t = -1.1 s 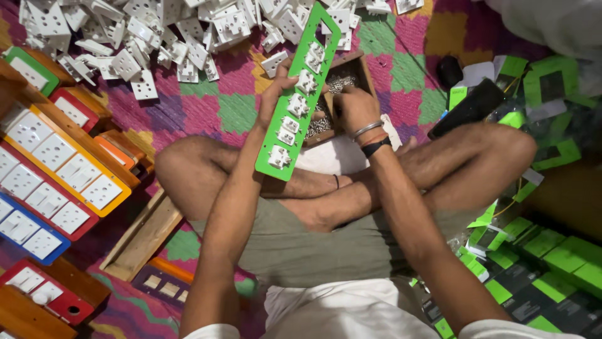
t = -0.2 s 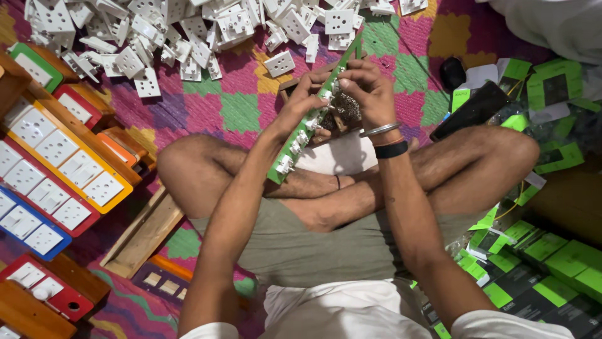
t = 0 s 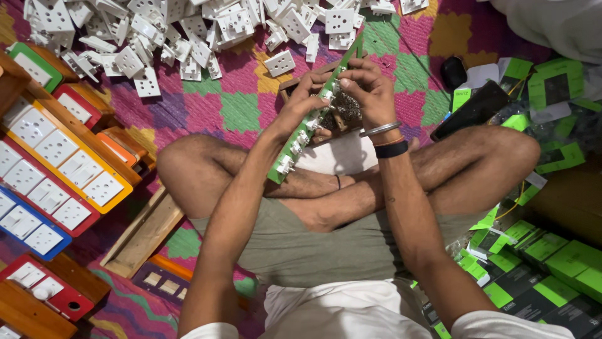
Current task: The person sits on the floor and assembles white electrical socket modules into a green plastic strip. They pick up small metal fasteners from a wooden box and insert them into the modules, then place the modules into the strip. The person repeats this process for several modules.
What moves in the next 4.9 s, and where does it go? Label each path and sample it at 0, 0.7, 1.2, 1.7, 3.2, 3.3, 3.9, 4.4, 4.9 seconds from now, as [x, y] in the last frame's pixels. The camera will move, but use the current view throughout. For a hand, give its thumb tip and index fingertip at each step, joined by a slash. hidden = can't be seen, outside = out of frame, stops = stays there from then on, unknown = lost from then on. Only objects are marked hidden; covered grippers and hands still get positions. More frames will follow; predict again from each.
green plastic switchboard strip: [315, 106] [315, 109] [318, 109] [319, 111] [334, 124] [343, 113] [268, 72] [279, 83] [293, 88]
white socket module: [339, 21] [339, 21] [339, 21] [339, 21] [339, 21] [339, 21] [343, 56] [346, 83] [349, 77]
left hand: [326, 102]/[328, 82] [324, 103]/[331, 78] [326, 103]/[330, 80] [330, 107]/[335, 83] [350, 136]/[341, 86] [355, 136]/[330, 78] [279, 97]/[245, 51] [264, 92]/[275, 54] [276, 108]/[285, 62]
right hand: [343, 84]/[343, 77] [341, 86]/[343, 80] [340, 85]/[344, 77] [347, 78]/[358, 70] [375, 67]/[370, 91] [388, 62]/[380, 88] [343, 31]/[357, 19] [367, 77]/[356, 65] [365, 70]/[370, 51]

